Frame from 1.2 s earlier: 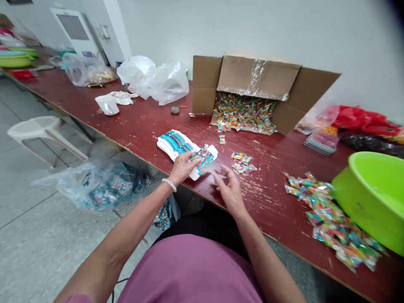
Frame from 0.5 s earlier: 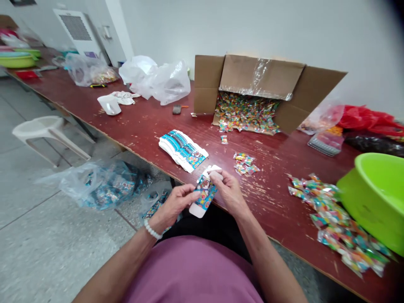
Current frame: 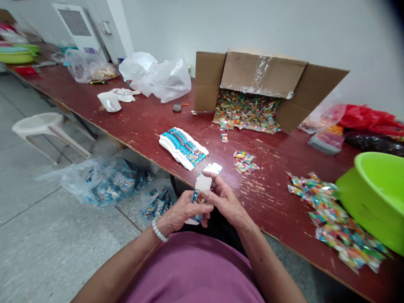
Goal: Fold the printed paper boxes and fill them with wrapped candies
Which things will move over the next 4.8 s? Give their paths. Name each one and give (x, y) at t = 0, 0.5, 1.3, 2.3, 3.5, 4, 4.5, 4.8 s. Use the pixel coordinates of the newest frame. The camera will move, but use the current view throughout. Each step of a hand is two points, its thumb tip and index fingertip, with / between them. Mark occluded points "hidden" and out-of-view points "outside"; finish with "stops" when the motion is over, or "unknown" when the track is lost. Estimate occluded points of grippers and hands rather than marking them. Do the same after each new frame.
blue printed paper box: (199, 200) (203, 190) (182, 193) (185, 202) (189, 207) (193, 208) (190, 212) (185, 215)
colorful wrapped candy: (253, 167) (253, 167) (253, 167) (253, 167) (212, 186) hidden hidden hidden
left hand: (214, 209)/(209, 214) (206, 193)/(200, 183) (190, 182)/(187, 171) (190, 177)/(195, 198) (196, 209)/(196, 200) (191, 188)/(203, 195) (196, 193)/(203, 193) (189, 191)/(199, 195)
right hand: (203, 190)/(202, 174) (208, 183)/(208, 181) (192, 180)/(195, 180) (195, 189)/(192, 194) (212, 187)/(216, 180) (210, 188)/(205, 186) (199, 198)/(198, 200) (195, 205)/(193, 205)

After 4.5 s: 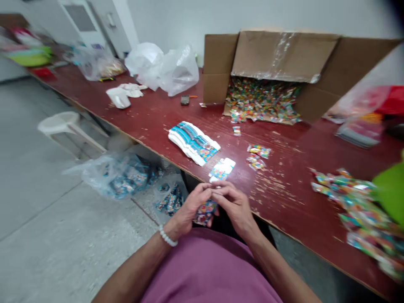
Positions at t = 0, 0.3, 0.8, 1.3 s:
blue printed paper box: (205, 210) (200, 212) (195, 206) (172, 203)
left hand: (210, 190)/(217, 190) (203, 187)/(213, 192) (201, 186)/(211, 186) (173, 187)/(175, 185)
right hand: (214, 196)/(212, 198) (209, 202)/(207, 203) (204, 198)/(201, 200) (219, 190)/(218, 185)

